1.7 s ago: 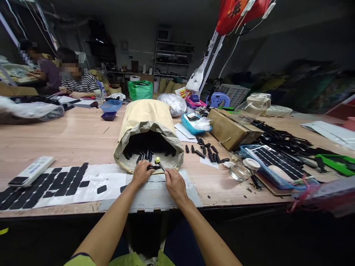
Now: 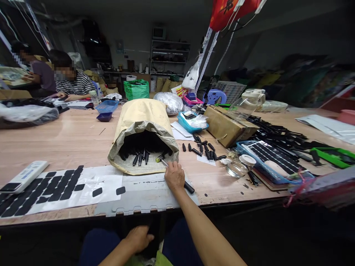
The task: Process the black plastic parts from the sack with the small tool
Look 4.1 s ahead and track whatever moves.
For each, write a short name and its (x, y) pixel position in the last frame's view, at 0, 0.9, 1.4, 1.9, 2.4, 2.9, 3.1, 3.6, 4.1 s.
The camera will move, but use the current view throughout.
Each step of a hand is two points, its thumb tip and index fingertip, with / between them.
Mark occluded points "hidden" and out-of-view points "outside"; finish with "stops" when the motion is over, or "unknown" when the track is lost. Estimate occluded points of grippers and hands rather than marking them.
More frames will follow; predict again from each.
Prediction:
small yellow-tipped mallet with black handle: (171, 170) (171, 169) (170, 169) (165, 171) (162, 170) (170, 168) stops
black plastic part: (136, 159) (137, 159) (152, 165) stops
left hand: (153, 240)/(156, 224) (134, 163)/(136, 161) (151, 168)/(153, 164) (151, 167)/(152, 165) stops
right hand: (168, 167)/(168, 166) (168, 167)/(168, 166) (168, 167)/(168, 166) (166, 170)/(163, 169) (163, 170)/(160, 168) (169, 165)/(167, 164) stops

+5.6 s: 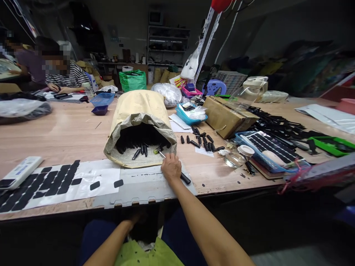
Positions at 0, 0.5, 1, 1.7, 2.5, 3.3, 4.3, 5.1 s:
small yellow-tipped mallet with black handle: (169, 161) (169, 161) (169, 161) (168, 160) (159, 167) (169, 162) stops
black plastic part: (136, 154) (136, 154) (136, 154) (144, 161) (145, 161) (146, 161) hidden hidden
black plastic part: hidden hidden hidden hidden hidden hidden (142, 149) (145, 158)
right hand: (166, 158)/(166, 158) (166, 158)/(166, 158) (166, 158)/(166, 158) (166, 158)/(166, 157) (161, 166)/(158, 164) (166, 159)/(166, 157) stops

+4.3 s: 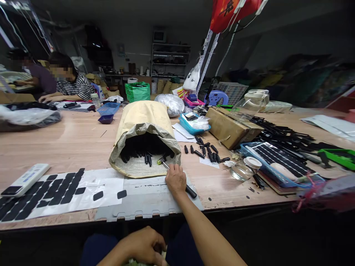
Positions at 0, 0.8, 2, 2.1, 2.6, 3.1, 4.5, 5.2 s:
small yellow-tipped mallet with black handle: (172, 173) (173, 173) (166, 170) (175, 173) (174, 172) (174, 173) (174, 174) (160, 177)
black plastic part: (146, 159) (149, 168) (150, 169) (150, 171) (170, 235) hidden hidden hidden
black plastic part: (150, 160) (150, 160) (150, 160) (150, 160) (150, 160) (150, 160) (150, 171) (150, 170)
left hand: (164, 260)/(166, 246) (146, 170)/(147, 168) (148, 172)/(149, 169) (149, 172)/(149, 170) (162, 228)/(165, 229) (156, 236)/(156, 226) (150, 172)/(150, 170) (150, 173)/(149, 168)
right hand: (170, 170)/(170, 169) (170, 169)/(169, 169) (167, 169)/(164, 168) (172, 169)/(170, 167) (171, 169)/(171, 168) (171, 169)/(171, 169) (170, 170)/(169, 169) (160, 176)/(157, 174)

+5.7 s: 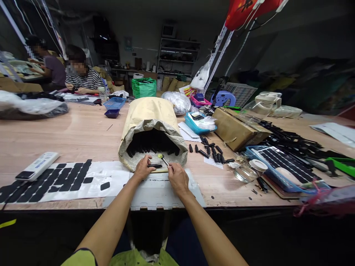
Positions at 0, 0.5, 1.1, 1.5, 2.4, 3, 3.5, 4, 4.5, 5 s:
small yellow-tipped mallet with black handle: (170, 168) (176, 171) (177, 171) (177, 171) (177, 170) (176, 171) (177, 171) (164, 169) (160, 174) (160, 173)
black plastic part: (155, 166) (160, 176) hidden hidden hidden hidden hidden hidden hidden hidden
black plastic part: hidden hidden hidden hidden (143, 158) (146, 161) (149, 163) (151, 164) stops
left hand: (154, 169)/(153, 161) (160, 177)/(161, 178) (159, 237)/(159, 227) (141, 156)/(142, 155) (138, 162)/(141, 158) (144, 164)/(145, 160) (146, 166)/(148, 162) (147, 167)/(147, 153) stops
right hand: (170, 167)/(168, 165) (174, 168)/(173, 166) (174, 168)/(174, 166) (174, 168)/(174, 166) (174, 167)/(174, 166) (174, 168)/(174, 167) (174, 168)/(174, 166) (165, 167)/(162, 165) (160, 172)/(156, 171) (159, 172)/(156, 171)

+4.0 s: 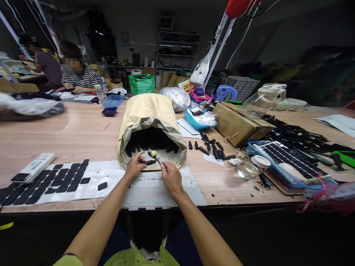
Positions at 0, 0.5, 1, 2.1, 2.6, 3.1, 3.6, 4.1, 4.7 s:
small yellow-tipped mallet with black handle: (163, 167) (159, 173) (158, 172) (170, 170) (173, 172) (179, 178) stops
black plastic part: (149, 163) (150, 163) (150, 163) (151, 165) (152, 164) (147, 159) (147, 159) (150, 165) (158, 240)
left hand: (146, 166)/(145, 152) (146, 165)/(146, 153) (145, 167)/(146, 152) (144, 167)/(148, 154) (147, 167)/(149, 157) (144, 157)/(147, 159) (142, 156)/(145, 160) (145, 161)/(146, 166) (155, 237)/(157, 231)
right hand: (164, 165)/(160, 163) (158, 171)/(155, 170) (157, 170)/(154, 170) (170, 168)/(167, 167) (173, 170)/(170, 170) (176, 174)/(175, 171) stops

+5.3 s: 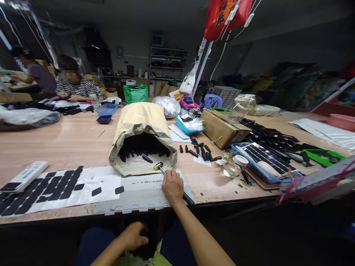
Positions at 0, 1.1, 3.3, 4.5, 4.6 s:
small yellow-tipped mallet with black handle: (169, 179) (164, 171) (170, 172) stops
black plastic part: (147, 159) (146, 167) hidden hidden hidden
right hand: (167, 176)/(167, 175) (165, 170)/(162, 168) (168, 170)/(168, 169) stops

